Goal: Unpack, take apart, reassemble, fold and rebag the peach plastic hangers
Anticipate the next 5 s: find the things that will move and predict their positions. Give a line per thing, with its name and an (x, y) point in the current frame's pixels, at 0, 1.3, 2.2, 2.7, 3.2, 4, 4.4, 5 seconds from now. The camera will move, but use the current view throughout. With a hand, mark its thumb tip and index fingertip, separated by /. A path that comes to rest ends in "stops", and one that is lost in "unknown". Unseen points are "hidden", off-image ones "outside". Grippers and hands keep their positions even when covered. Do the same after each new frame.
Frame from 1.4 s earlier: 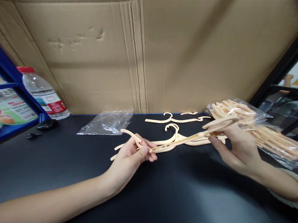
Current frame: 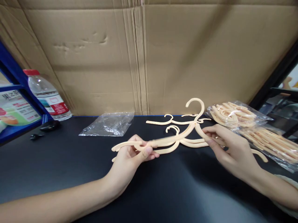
peach folding plastic hanger: (194, 125) (177, 139) stops
peach folding plastic hanger: (171, 121) (171, 121) (171, 121) (171, 121) (171, 121) (171, 121) (171, 121) (175, 109)
peach hanger end piece: (189, 115) (189, 115) (190, 115) (192, 119) (187, 119) (171, 115) (146, 144) (132, 140)
left hand: (155, 150)/(148, 153) (165, 180)/(169, 165) (164, 184)/(173, 178) (165, 182)/(172, 177) (164, 185)/(172, 178) (163, 171)/(169, 165) (159, 149)/(157, 157) (154, 146)/(148, 149)
right hand: (207, 136)/(203, 133) (195, 144)/(191, 144) (192, 118)/(192, 115) (193, 118)/(193, 115) (189, 119)/(188, 115) (181, 120)/(181, 117) (165, 141)/(168, 143) (188, 119)/(189, 118)

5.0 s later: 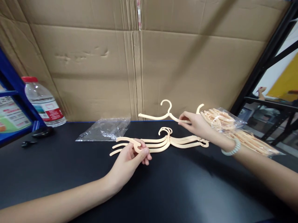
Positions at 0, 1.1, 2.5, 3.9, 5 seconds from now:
peach folding plastic hanger: (169, 115) (177, 142) (173, 148) (172, 148) (169, 133)
peach hanger end piece: (133, 142) (133, 142) (132, 140) (124, 155) (134, 135)
left hand: (151, 147)/(146, 150) (147, 146)/(144, 151) (148, 147)/(148, 151) (159, 192)/(164, 177) (152, 165)/(156, 153)
right hand: (180, 123)/(180, 123) (194, 140)/(193, 141) (196, 145)/(190, 145) (183, 156)/(176, 145) (181, 145)/(175, 144)

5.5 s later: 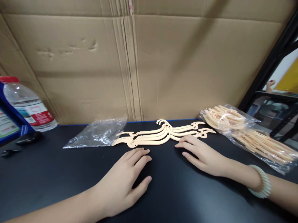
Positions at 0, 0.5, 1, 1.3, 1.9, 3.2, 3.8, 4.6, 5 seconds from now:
peach folding plastic hanger: (170, 136) (170, 136) (170, 136) (170, 136) (170, 136) (182, 121) (170, 138) (165, 133) (166, 136)
peach hanger end piece: (128, 140) (128, 140) (128, 140) (128, 140) (128, 140) (134, 129) (139, 154) (134, 148) (134, 148)
left hand: (147, 176)/(153, 161) (148, 177)/(153, 162) (148, 177)/(153, 162) (147, 177)/(153, 162) (147, 178)/(153, 163) (141, 159)/(145, 150) (143, 160)/(148, 148) (137, 147)/(140, 151) (136, 147)/(139, 150)
right hand: (185, 153)/(176, 149) (187, 154)/(177, 151) (188, 155)/(177, 150) (188, 155)/(178, 151) (188, 156)/(178, 152) (196, 135)/(196, 134) (192, 150)/(184, 147) (198, 142)/(192, 127) (190, 156)/(180, 150)

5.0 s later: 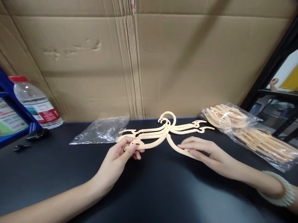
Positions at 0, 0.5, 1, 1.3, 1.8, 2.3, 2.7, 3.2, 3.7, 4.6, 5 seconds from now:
peach folding plastic hanger: (167, 134) (167, 143) (167, 177) (163, 166) (168, 163) (163, 166) (162, 166) (159, 165) stops
peach hanger end piece: (136, 144) (134, 143) (151, 163) (152, 152) (159, 148) (159, 151) (159, 151) (156, 149) (156, 149) hidden hidden
left hand: (138, 143)/(141, 146) (139, 142)/(139, 146) (154, 158)/(152, 156) (152, 159)/(144, 151) (157, 173)/(162, 156) (154, 172)/(156, 147) (145, 176)/(155, 176) (145, 170)/(152, 165) (143, 159)/(144, 153) (145, 150)/(144, 150) (144, 148)/(143, 152)
right hand: (189, 152)/(180, 147) (196, 140)/(191, 135) (187, 175)/(181, 162) (187, 182)/(169, 165) (189, 188)/(170, 156) (185, 174)/(174, 149) (186, 174)/(170, 163) (190, 146)/(180, 138) (194, 135)/(194, 137) (196, 142)/(186, 139) (203, 139)/(192, 137)

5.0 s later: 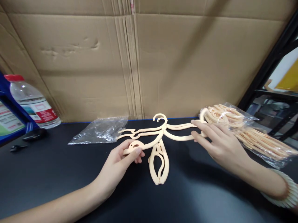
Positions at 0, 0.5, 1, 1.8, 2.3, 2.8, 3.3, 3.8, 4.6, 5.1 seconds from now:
peach folding plastic hanger: (163, 131) (164, 129) (172, 157) (166, 171) (170, 170) (179, 158) (175, 156) stops
peach folding plastic hanger: (159, 163) (159, 163) (159, 163) (159, 163) (159, 163) (159, 161) (156, 156) stops
peach folding plastic hanger: (165, 127) (165, 127) (165, 127) (165, 127) (165, 127) (165, 127) (165, 127) (165, 127) (170, 129) (177, 116)
left hand: (144, 147)/(143, 151) (143, 147)/(143, 150) (145, 150)/(142, 146) (158, 169)/(160, 166) (153, 185)/(164, 175) (154, 196)/(167, 186) (153, 192)/(164, 174) (146, 170)/(155, 160) (145, 167)/(153, 159) (143, 153)/(146, 150)
right hand: (202, 137)/(191, 136) (198, 139)/(197, 122) (198, 133)/(199, 133) (190, 182)/(170, 162) (193, 187)/(171, 159) (185, 176)/(172, 152) (186, 172)/(173, 157) (188, 146)/(181, 139) (192, 134)/(192, 136) (198, 127)/(198, 129)

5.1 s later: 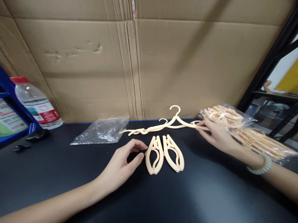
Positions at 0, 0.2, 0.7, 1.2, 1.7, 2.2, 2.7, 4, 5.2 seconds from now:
peach folding plastic hanger: (174, 154) (174, 154) (174, 154) (174, 154) (174, 154) (174, 154) (174, 154) (174, 154) (158, 151)
peach folding plastic hanger: (155, 155) (155, 155) (155, 155) (155, 155) (155, 155) (155, 155) (155, 155) (155, 155) (140, 146)
peach folding plastic hanger: (176, 117) (179, 112) (162, 134) (162, 132) (161, 129) (162, 131) (171, 150) (178, 162) (176, 151)
left hand: (143, 152)/(147, 150) (140, 147)/(142, 138) (145, 154)/(150, 143) (141, 151)/(145, 148) (141, 150)/(144, 146) (144, 148)/(142, 144) (147, 148)/(142, 140) (156, 167)/(154, 161) (153, 178)/(162, 153)
right hand: (198, 128)/(198, 129) (200, 125)/(199, 127) (193, 141)/(187, 141) (191, 145)/(188, 138) (199, 137)/(194, 134) (197, 135)/(189, 128) (200, 129)/(203, 133) (193, 176)/(174, 157) (184, 168)/(171, 153)

